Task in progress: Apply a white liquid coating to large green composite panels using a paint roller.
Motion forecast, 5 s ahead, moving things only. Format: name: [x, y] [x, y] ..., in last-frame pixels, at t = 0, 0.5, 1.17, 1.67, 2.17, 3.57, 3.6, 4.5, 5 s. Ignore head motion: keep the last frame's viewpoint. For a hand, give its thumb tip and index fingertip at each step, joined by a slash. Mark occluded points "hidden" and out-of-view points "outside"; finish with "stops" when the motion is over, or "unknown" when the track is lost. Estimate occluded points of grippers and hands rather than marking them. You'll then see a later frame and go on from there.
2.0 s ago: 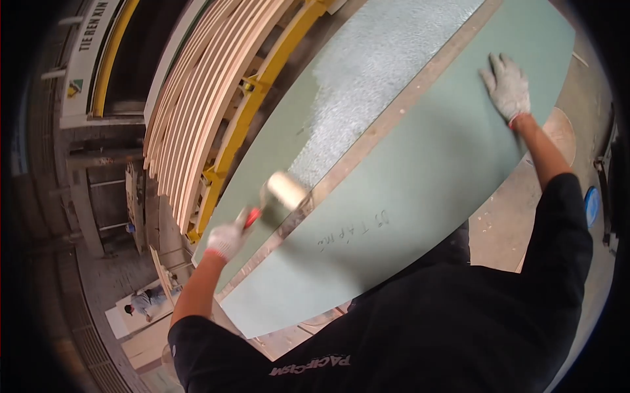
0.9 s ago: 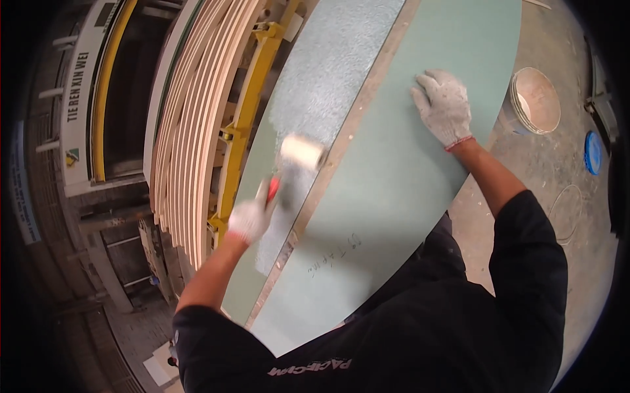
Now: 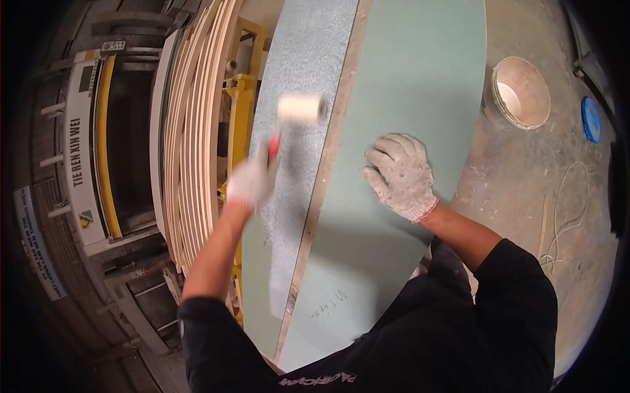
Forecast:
paint roller with red handle: [297, 111] [276, 246] [269, 328] [274, 334] [272, 318] [237, 223] [238, 218] [250, 177] [236, 129]
left hand: [277, 159]/[266, 147] [277, 162]/[273, 155] [265, 350]/[258, 341] [269, 347]/[262, 338] [273, 338]/[266, 327] [251, 250]/[256, 245] [245, 237]/[255, 234] [250, 218]/[240, 203] [241, 164]/[229, 153]
right hand: [371, 171]/[374, 155] [367, 151]/[372, 136] [336, 221]/[339, 204] [345, 210]/[350, 192] [351, 193]/[359, 169] [340, 223]/[342, 210] [335, 225]/[337, 215] [339, 243]/[338, 237] [333, 251]/[331, 245]

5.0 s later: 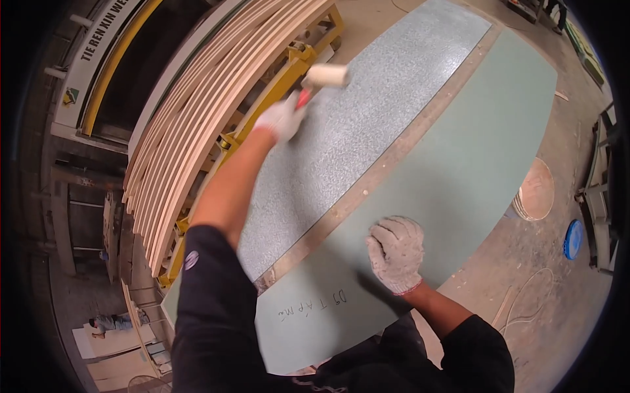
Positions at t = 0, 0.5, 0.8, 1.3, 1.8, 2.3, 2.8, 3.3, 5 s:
paint roller with red handle: [325, 77] [222, 239] [264, 142] [207, 235] [196, 286] [202, 286] [240, 244] [285, 172] [192, 281]
left hand: [308, 110]/[296, 95] [195, 267]/[191, 246] [244, 178]/[237, 160] [188, 265]/[183, 248] [177, 307]/[174, 291] [187, 302]/[184, 285] [213, 276]/[210, 256] [250, 208]/[248, 190] [180, 299]/[173, 285]
right hand: [371, 240]/[376, 231] [375, 237]/[378, 230] [372, 232]/[375, 225] [385, 222]/[391, 214] [389, 218]/[398, 209] [392, 216]/[402, 206] [392, 215]/[401, 205] [383, 218]/[393, 210] [408, 213]/[417, 198]

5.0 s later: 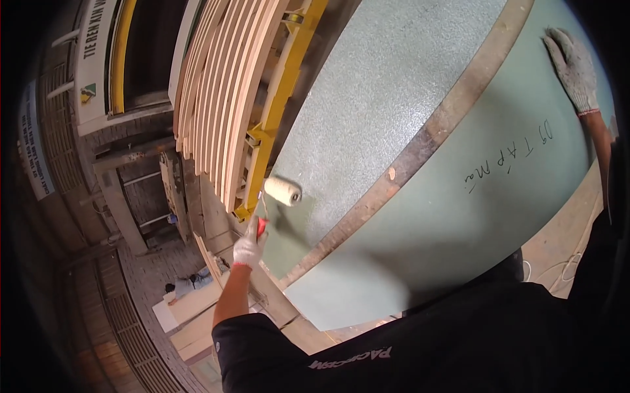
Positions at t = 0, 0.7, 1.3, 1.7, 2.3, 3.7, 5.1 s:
paint roller with red handle: [281, 192] [292, 227] [297, 234] [342, 37] [340, 141] hidden hidden
left hand: [267, 223]/[254, 206] [273, 265]/[263, 246] [283, 270]/[272, 251] [337, 110]/[319, 91] [307, 204]/[295, 175] unknown

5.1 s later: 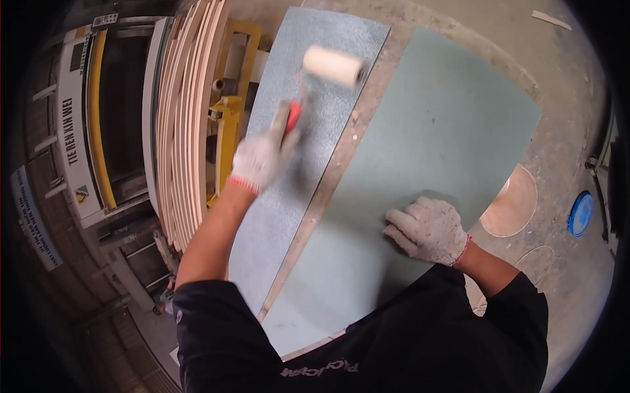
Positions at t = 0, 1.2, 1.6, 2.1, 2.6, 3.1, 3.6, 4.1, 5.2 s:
paint roller with red handle: [330, 67] hidden [260, 293] [427, 292] [498, 192] [488, 189] [489, 180] [487, 183] [487, 187]
left hand: [295, 130]/[282, 99] [272, 111]/[267, 96] [250, 316]/[242, 305] [372, 327]/[369, 315] [482, 203]/[477, 196] [484, 189]/[480, 184] [480, 186]/[475, 182] [481, 183]/[476, 177] [481, 189]/[475, 185]
right hand: [392, 231]/[397, 220] [394, 217]/[396, 204] [417, 235]/[417, 225] [473, 294]/[472, 295] [488, 288]/[492, 284] [494, 282]/[498, 276] stops

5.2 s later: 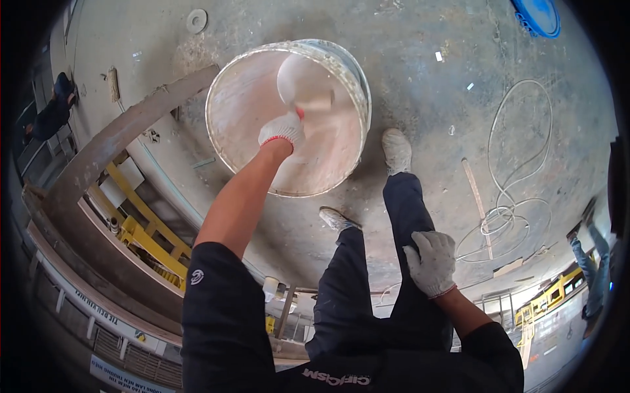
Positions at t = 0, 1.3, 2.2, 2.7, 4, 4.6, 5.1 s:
paint roller with red handle: [312, 102] [307, 116] [289, 118] [271, 124] outside [263, 388] [271, 354]
left hand: [297, 117]/[291, 118] [289, 118]/[286, 114] [295, 216]/[271, 198] [314, 212]/[292, 193] outside [279, 386]/[281, 383] [283, 361]/[280, 359]
right hand: [409, 249]/[416, 234] [406, 248]/[412, 233] [408, 249]/[413, 237] [406, 260]/[410, 247] [428, 286]/[436, 274] [343, 315]/[346, 310] [293, 363]/[292, 360]

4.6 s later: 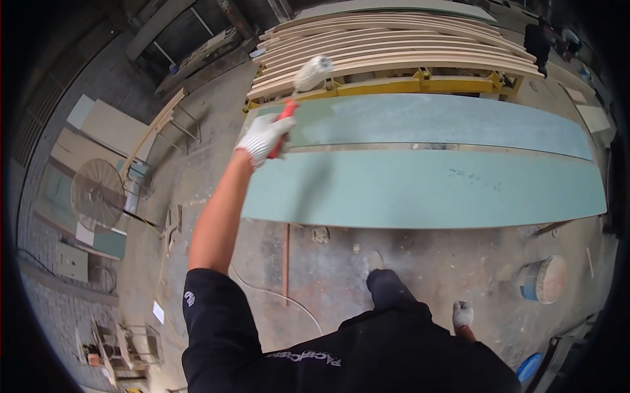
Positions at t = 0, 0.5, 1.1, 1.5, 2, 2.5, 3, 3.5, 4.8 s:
paint roller with red handle: [312, 75] [278, 115] [266, 129] [321, 119] [367, 172] [254, 176] [444, 167] [292, 177] [242, 122]
left hand: [295, 121]/[291, 128] [248, 128]/[249, 123] [237, 130]/[243, 122] [283, 128]/[289, 122] [334, 163]/[336, 152] [218, 167]/[228, 156] [420, 157]/[412, 147] [249, 166]/[265, 155] [210, 150]/[211, 135]
right hand: [456, 303]/[457, 305] [462, 246]/[468, 248] [356, 187]/[366, 182] [363, 207]/[373, 205] [320, 343]/[327, 348] [326, 344]/[329, 348] [302, 346]/[305, 350] [317, 336]/[318, 340] [384, 291]/[392, 297]

